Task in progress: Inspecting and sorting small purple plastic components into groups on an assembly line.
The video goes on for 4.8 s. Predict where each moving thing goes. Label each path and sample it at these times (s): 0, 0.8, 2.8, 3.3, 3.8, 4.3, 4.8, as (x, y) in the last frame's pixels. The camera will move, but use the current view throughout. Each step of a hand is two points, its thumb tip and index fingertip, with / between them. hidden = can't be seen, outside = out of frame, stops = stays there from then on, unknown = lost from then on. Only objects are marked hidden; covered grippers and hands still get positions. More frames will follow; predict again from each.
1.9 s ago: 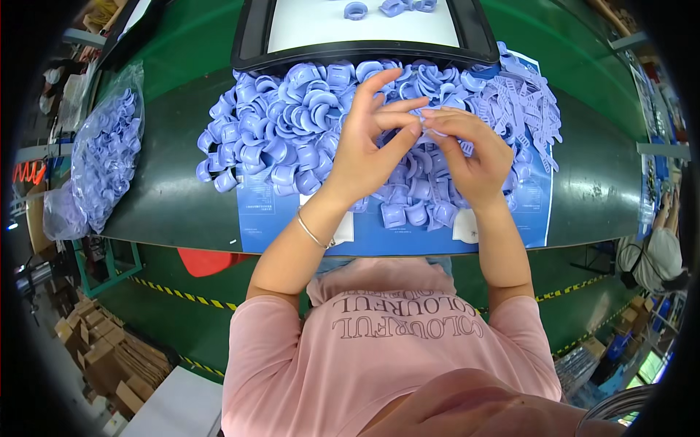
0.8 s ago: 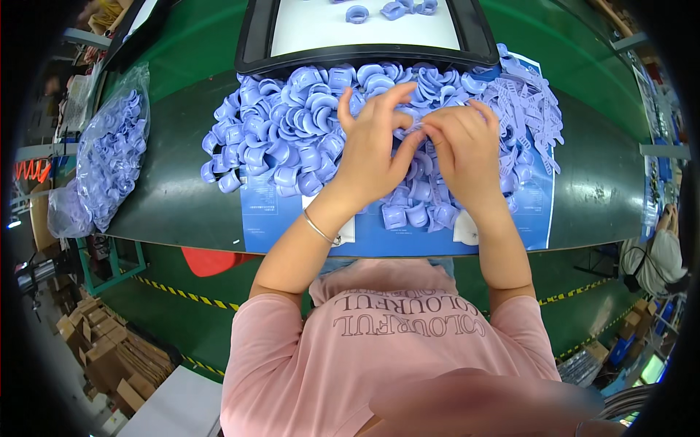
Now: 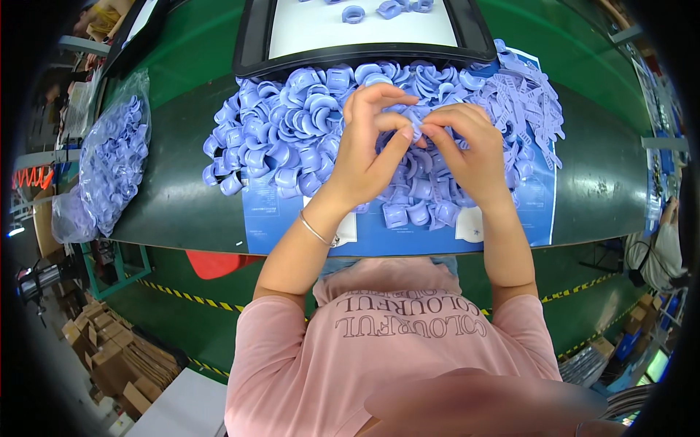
purple plastic ring piece: (416, 123) hidden (279, 5) stops
left hand: (408, 131)/(399, 92) (390, 126)/(400, 111) (412, 125)/(411, 108) (410, 122)/(415, 114) (419, 128)/(415, 123) (426, 138)/(417, 123) (424, 137)/(428, 109)
right hand: (429, 127)/(433, 124) (497, 87)/(486, 69) (432, 121)/(427, 138) (430, 121)/(427, 129) (425, 122)/(428, 109) (417, 138)/(417, 126) (437, 113)/(444, 106)

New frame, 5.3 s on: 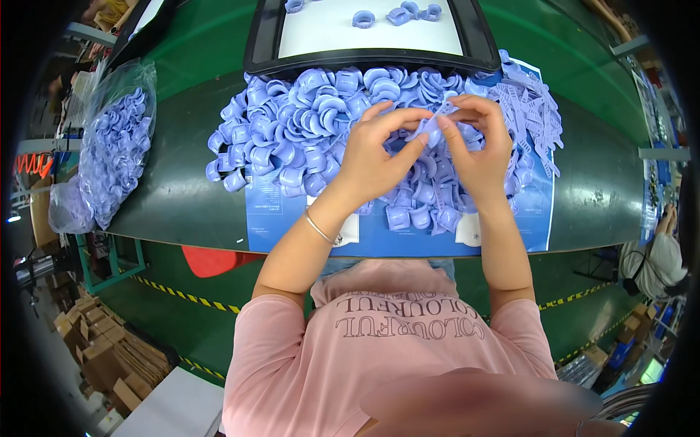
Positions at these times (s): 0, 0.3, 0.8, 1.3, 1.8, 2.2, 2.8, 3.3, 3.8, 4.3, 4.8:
purple plastic piece with slotted strap: (433, 127) (423, 118) (419, 117) (418, 116) (422, 120) (437, 137) (429, 122) (434, 131) (433, 131) (423, 128) (432, 130)
left hand: (424, 140)/(430, 119) (419, 135)/(419, 107) (413, 129)/(416, 98) (414, 128)/(417, 103) (423, 130)/(422, 104) (432, 151)/(437, 128) (418, 132)/(411, 98) (429, 145)/(418, 102) (420, 145)/(421, 117) (423, 134)/(430, 97) (429, 149)/(432, 106)
right hand: (444, 116)/(451, 113) (434, 125)/(439, 106) (430, 134)/(430, 127) (428, 137)/(426, 128) (441, 124)/(441, 112) (458, 113)/(455, 105) (440, 130)/(443, 124) (441, 124)/(445, 119) (445, 119)/(451, 118) (433, 128)/(436, 123) (440, 130)/(439, 124)

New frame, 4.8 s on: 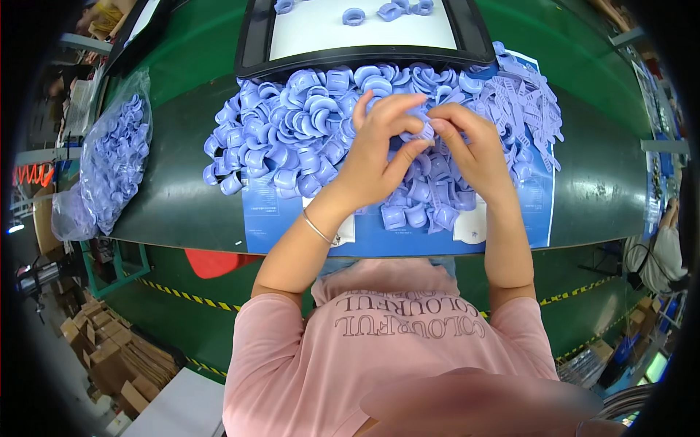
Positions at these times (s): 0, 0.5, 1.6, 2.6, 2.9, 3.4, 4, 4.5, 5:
purple plastic piece with slotted strap: (425, 128) (415, 198) (439, 21) stops
purple plastic piece with slotted strap: hidden hidden (432, 102) (422, 126) (421, 125) (422, 120) (417, 124) stops
left hand: (423, 147)/(423, 103) (380, 107)/(346, 64) (416, 143)/(410, 133) (408, 129)/(409, 114) (409, 128)/(412, 114) (411, 128)/(412, 113) (410, 126)/(412, 119) (412, 128)/(407, 121) (423, 131)/(411, 101)
right hand: (434, 127)/(432, 121) (435, 191)/(434, 189) (444, 112)/(453, 106) (426, 127)/(418, 132) (427, 126)/(420, 129) (431, 122)/(425, 123) (423, 125)/(421, 127) (423, 126)/(415, 111) (424, 135)/(425, 125)

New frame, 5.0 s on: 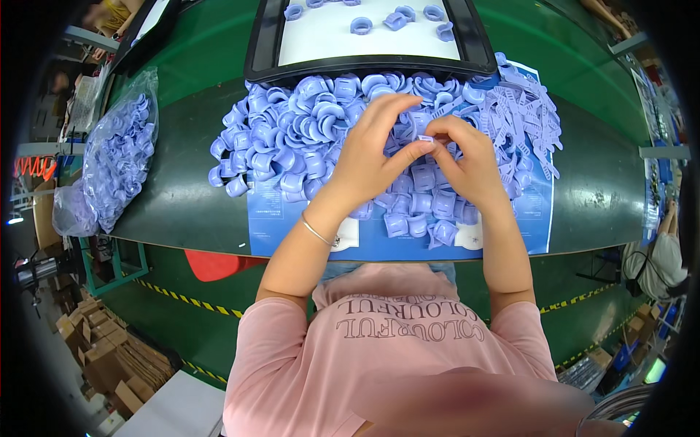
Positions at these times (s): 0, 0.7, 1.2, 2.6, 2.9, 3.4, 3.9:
purple plastic piece with slotted strap: (424, 133) (435, 135) (438, 138) (424, 126) (423, 125) (426, 134) (438, 146)
left hand: (429, 139)/(417, 109) (427, 153)/(434, 113) (428, 155)/(436, 128) (418, 137)/(422, 114) (422, 138)/(426, 114) (429, 142)/(430, 115) (431, 155)/(438, 138)
right hand: (429, 143)/(430, 132) (445, 124)/(451, 121) (446, 119)/(454, 116) (433, 135)/(436, 128) (436, 133)/(438, 124) (434, 135)/(436, 123) (454, 129)/(452, 123)

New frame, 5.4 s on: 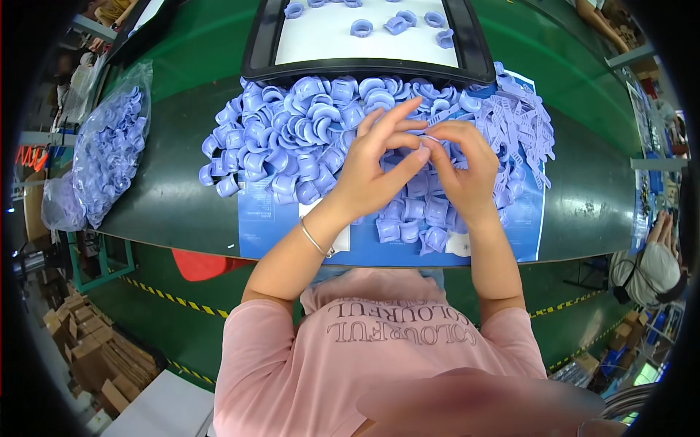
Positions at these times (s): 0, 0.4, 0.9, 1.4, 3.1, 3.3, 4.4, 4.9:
purple plastic piece with slotted strap: (427, 143) (425, 140) (427, 144) (420, 146) (421, 143) (421, 140) (416, 140) (433, 208)
left hand: (420, 155)/(413, 100) (419, 153)/(416, 102) (419, 156)/(433, 115) (417, 146)/(408, 100) (422, 154)/(435, 116) (420, 155)/(418, 103) (408, 133)/(384, 78) (384, 122)/(372, 83)
right hand: (431, 141)/(435, 136) (437, 132)/(443, 131) (436, 129)/(441, 129) (429, 137)/(433, 135) (429, 140)/(431, 134) (427, 142)/(425, 141) (431, 142)/(426, 139) (438, 176)/(439, 177)

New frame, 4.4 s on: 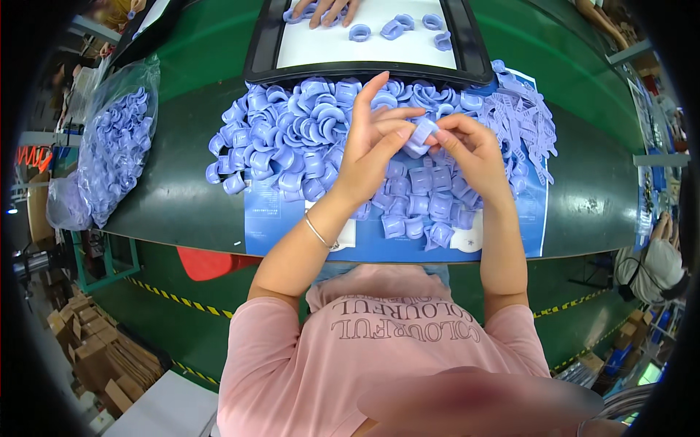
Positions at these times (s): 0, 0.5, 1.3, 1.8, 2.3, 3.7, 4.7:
purple plastic piece with slotted strap: (420, 137) (437, 203) (319, 16) stops
purple plastic piece with slotted strap: hidden hidden hidden (445, 118) (433, 138) (422, 138) (422, 133)
curved purple plastic shell: hidden hidden hidden (403, 122) (409, 129) (412, 126) (417, 130)
left hand: (412, 129)/(387, 76) (388, 118)/(376, 80) (408, 149)/(403, 136) (412, 132)/(405, 118) (415, 139)/(412, 109) (413, 137)/(411, 119) (410, 131)/(412, 125)
right hand: (434, 138)/(429, 135) (442, 171)/(443, 173) (456, 126)/(456, 111) (451, 128)/(448, 128) (426, 144)/(427, 135) (427, 135)/(422, 140) (426, 137)/(426, 137)

